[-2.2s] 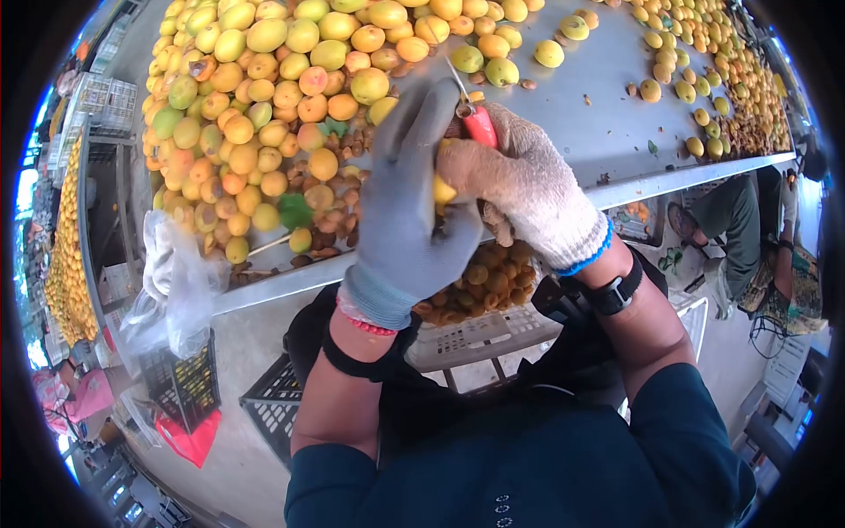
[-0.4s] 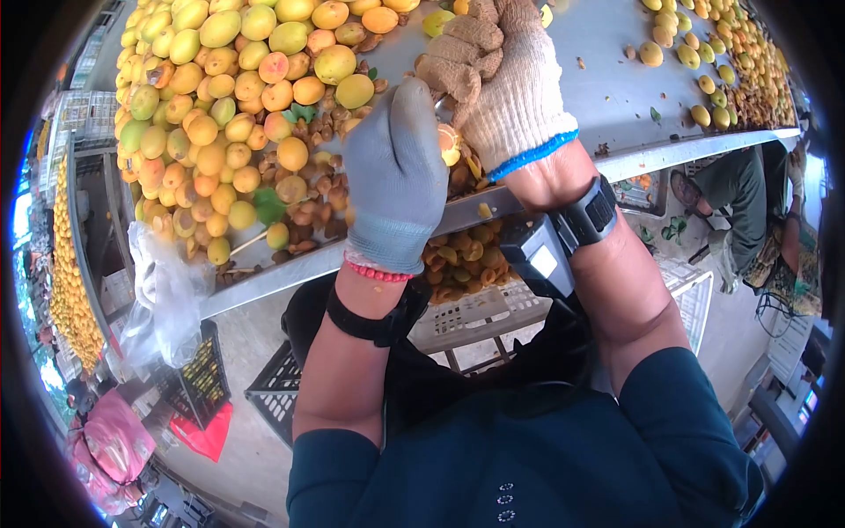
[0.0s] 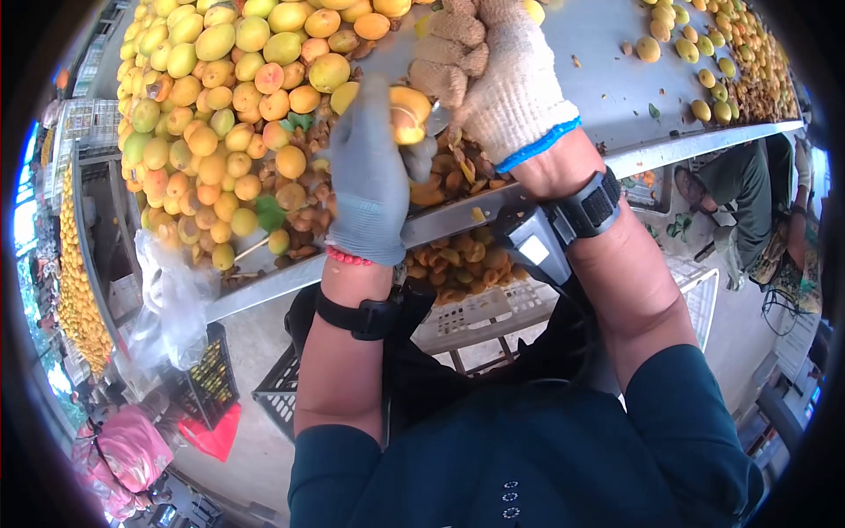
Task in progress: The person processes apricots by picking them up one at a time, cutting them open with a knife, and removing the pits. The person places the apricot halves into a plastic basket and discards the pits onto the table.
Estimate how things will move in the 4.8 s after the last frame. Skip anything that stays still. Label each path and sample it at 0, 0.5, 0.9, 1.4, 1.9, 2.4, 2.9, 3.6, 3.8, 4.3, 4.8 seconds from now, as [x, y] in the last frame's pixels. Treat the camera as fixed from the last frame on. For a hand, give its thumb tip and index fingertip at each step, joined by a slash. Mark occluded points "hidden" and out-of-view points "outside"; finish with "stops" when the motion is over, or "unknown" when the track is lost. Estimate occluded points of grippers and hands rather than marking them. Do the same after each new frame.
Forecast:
red-handled pitting knife: [421, 91] [411, 64] [421, 59] [427, 62] [434, 66] [401, 76] [419, 73] [518, 32] [513, 31] [432, 164] [433, 178]
yellow-orange apricot: [407, 115] [368, 90] [383, 96] [366, 103] [351, 110] [338, 117] [345, 124] hidden hidden hidden hidden
orange apricot: hidden hidden hidden hidden hidden hidden hidden hidden hidden [294, 113] [339, 115]
left hand: [374, 83]/[417, 101] [351, 93]/[363, 68] [372, 99]/[371, 59] [402, 132]/[368, 68] [396, 149]/[352, 78] [346, 131]/[338, 88] [349, 136]/[348, 91] [237, 107]/[224, 86] [286, 85]/[266, 66] [266, 149]/[291, 56] [322, 154]/[334, 69]
right hand: outside/[478, 12] [367, 97]/[395, 130] [412, 82]/[405, 107] [418, 109]/[408, 88] [428, 111]/[408, 71] [385, 113]/[376, 97] [386, 109]/[399, 94] [479, 54]/[476, 64] [477, 41]/[471, 64] [406, 198]/[401, 229] [397, 220]/[406, 245]

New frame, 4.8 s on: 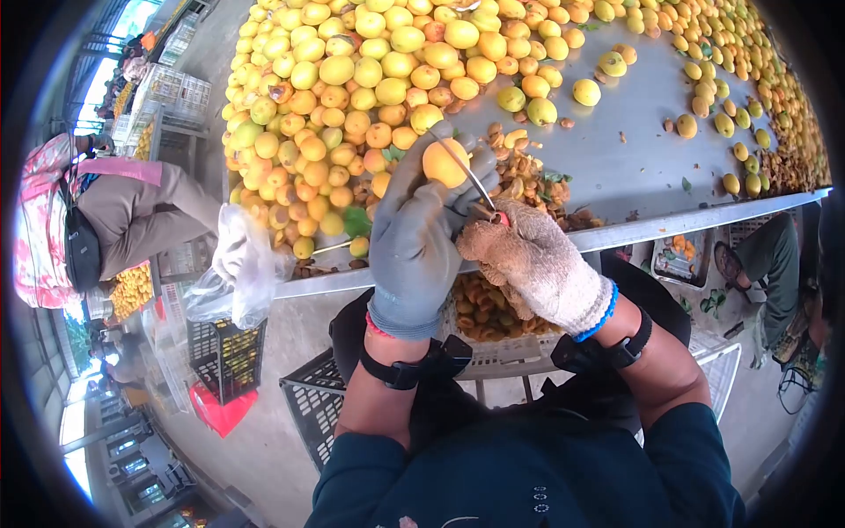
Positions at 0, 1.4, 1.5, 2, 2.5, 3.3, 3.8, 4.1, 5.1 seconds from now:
red-handled pitting knife: [498, 214] [448, 190] [445, 195] [459, 208] [513, 184] [531, 146] [498, 175] [492, 184] [502, 170]
orange apricot: [446, 162] [409, 180] [420, 187] [437, 184] [398, 186] [438, 190] [443, 202] [454, 211] [466, 211]
left hand: [433, 184]/[446, 130] [404, 172]/[442, 164] [408, 178]/[437, 166] [441, 197]/[434, 164] [400, 187]/[406, 153] [430, 189]/[450, 171] [432, 186]/[457, 157] [445, 201]/[459, 177] [450, 184]/[470, 182]
right hand: [472, 235]/[473, 255] [455, 233]/[450, 242] [448, 232]/[445, 243] [445, 229]/[457, 244] [480, 214]/[487, 212] [519, 155]/[495, 165] [454, 209]/[444, 191] [462, 220]/[478, 203] [462, 183]/[467, 175]

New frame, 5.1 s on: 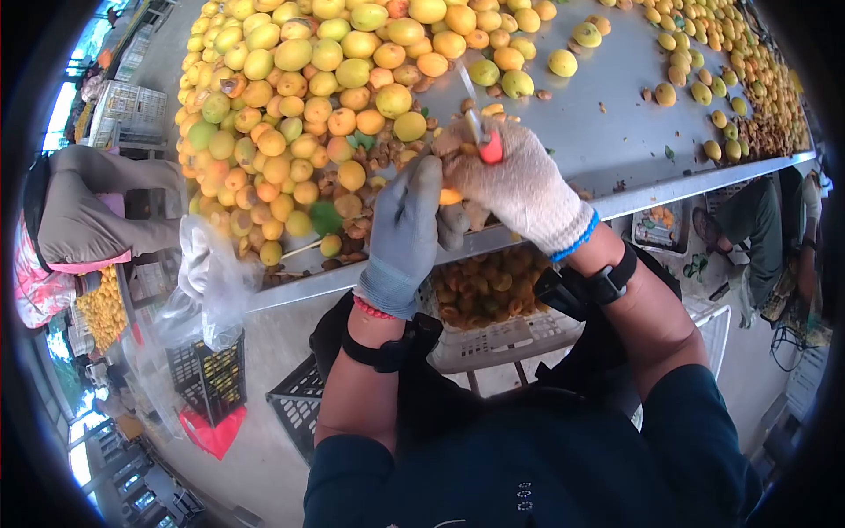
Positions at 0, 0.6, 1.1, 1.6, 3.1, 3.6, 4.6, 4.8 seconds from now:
red-handled pitting knife: [487, 144] [530, 128] [506, 146] [533, 180] [458, 202] [465, 215] [453, 177] [450, 186]
orange apricot: [450, 193] [461, 203] [415, 191] hidden hidden hidden hidden hidden
yellow apricot: [409, 127] [409, 127] [409, 127] [409, 127] [415, 168] [425, 178] [412, 155] [421, 164]
left hand: [429, 163]/[450, 161] [458, 194]/[471, 187] [400, 178]/[427, 170] [402, 258]/[426, 241] [403, 179]/[408, 122] [383, 155]/[453, 140] [387, 117]/[423, 110] [384, 129]/[436, 125]
right hand: [444, 162]/[447, 153] [491, 143]/[481, 139] [487, 170]/[497, 150] [505, 205]/[511, 202] [438, 230]/[438, 229] [443, 241]/[441, 252] [433, 194]/[443, 233] [433, 207]/[436, 231]

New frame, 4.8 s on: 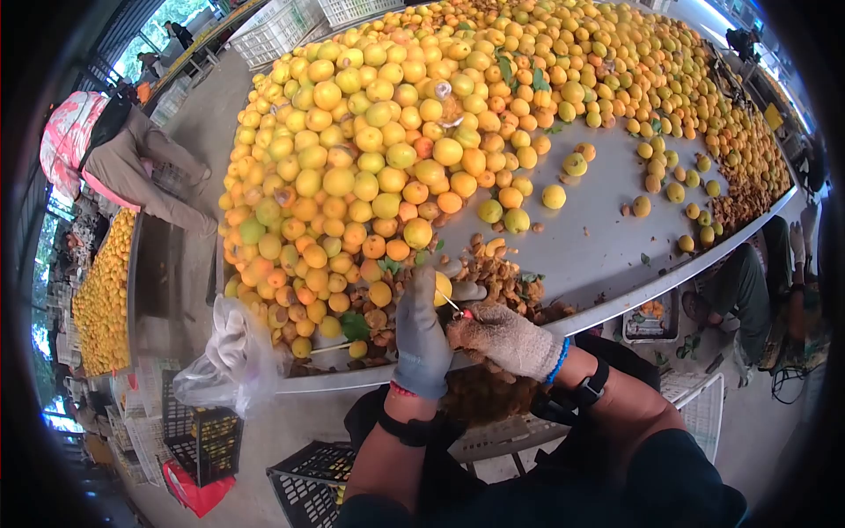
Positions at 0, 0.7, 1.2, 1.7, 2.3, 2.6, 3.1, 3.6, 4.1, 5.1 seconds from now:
red-handled pitting knife: [463, 313] [464, 314] [483, 271] [510, 279] [456, 333] [455, 328] [460, 324] [454, 344] [460, 323] [495, 327]
yellow apricot: [438, 289] [442, 287] [466, 303] [424, 305] [428, 308] [424, 305] [428, 298] [424, 322] [431, 303] [476, 324]
left hand: [419, 271]/[454, 266] [421, 290]/[452, 262] [460, 304]/[474, 279] [403, 287]/[442, 274] [397, 294]/[444, 274] [395, 287]/[448, 274] [415, 291]/[454, 272] [418, 341]/[436, 308] [438, 311]/[455, 280] [463, 295]/[489, 309]
right hand: [451, 328]/[451, 345] [461, 339]/[450, 351] [468, 293]/[481, 289] [491, 302]/[487, 309] [447, 351]/[441, 363] [448, 346]/[439, 358] [452, 345]/[445, 355] [447, 357]/[444, 382] [454, 341]/[444, 353] [543, 274]/[527, 281]

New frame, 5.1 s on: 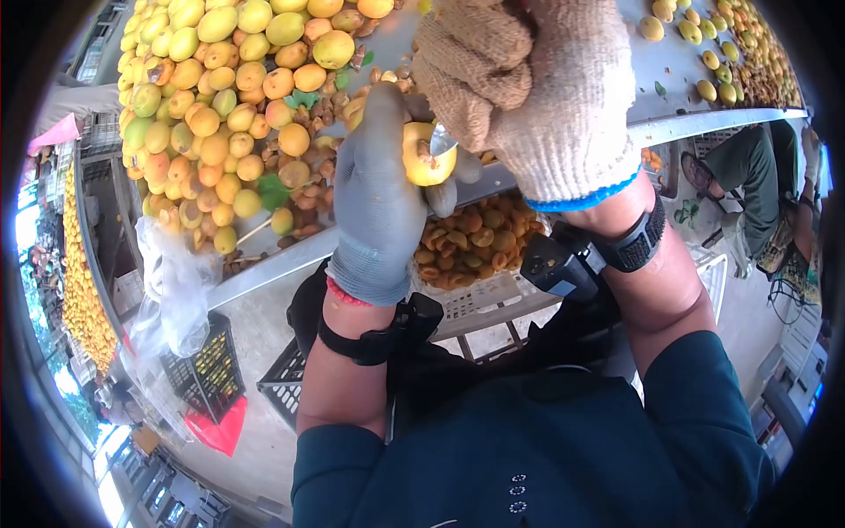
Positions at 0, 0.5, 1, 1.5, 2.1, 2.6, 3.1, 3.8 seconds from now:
red-handled pitting knife: [441, 137] hidden hidden hidden [447, 125] [448, 118] [449, 109] [494, 4]
yellow apricot: [428, 153] [424, 147] [424, 149] [434, 156] [434, 149] [418, 128] [441, 120] hidden
left hand: [380, 95]/[438, 119] [407, 116]/[402, 97] [415, 147]/[383, 82] [430, 147]/[404, 82] [450, 154]/[395, 89] [430, 119]/[403, 74] [432, 125]/[407, 79] [407, 83]/[443, 82]
right hand: [540, 13]/[501, 30] outside outside outside outside outside outside [401, 28]/[402, 29]

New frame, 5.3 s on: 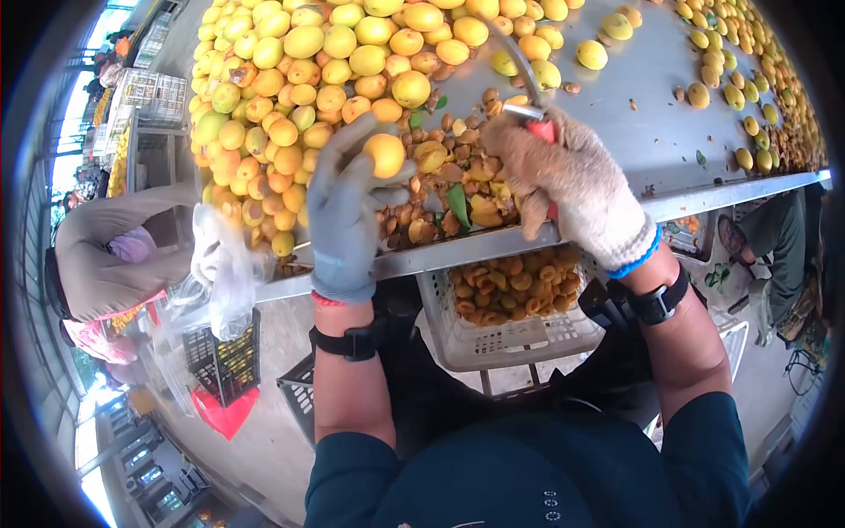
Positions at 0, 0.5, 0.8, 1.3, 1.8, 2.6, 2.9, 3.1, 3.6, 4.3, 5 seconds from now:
red-handled pitting knife: [540, 127] [493, 212] [488, 216] [476, 221] [465, 199] [457, 205] [445, 208] [441, 209] [446, 206] [515, 125] [503, 205]
round orange apricot: [383, 156] [430, 165] [422, 167] [423, 166] [420, 155] [418, 163] [413, 171] [413, 169] [416, 161] [452, 183] [490, 211]
left hand: [372, 155]/[372, 121] [412, 188]/[431, 115] [387, 185]/[429, 113] [399, 167]/[423, 112] [399, 153]/[433, 113] [387, 153]/[451, 139] [386, 150]/[441, 139] [377, 147]/[442, 137] [377, 157]/[443, 117] [434, 172]/[467, 166] [474, 171]/[507, 181]
right hand: [506, 140]/[500, 156] [459, 234]/[469, 249] [452, 246]/[459, 251] [439, 248]/[448, 244] [439, 220]/[447, 258] [431, 230]/[439, 261] [419, 228]/[429, 251] [416, 237]/[432, 260] [458, 232]/[446, 264] [492, 144]/[497, 182] [582, 41]/[558, 81]

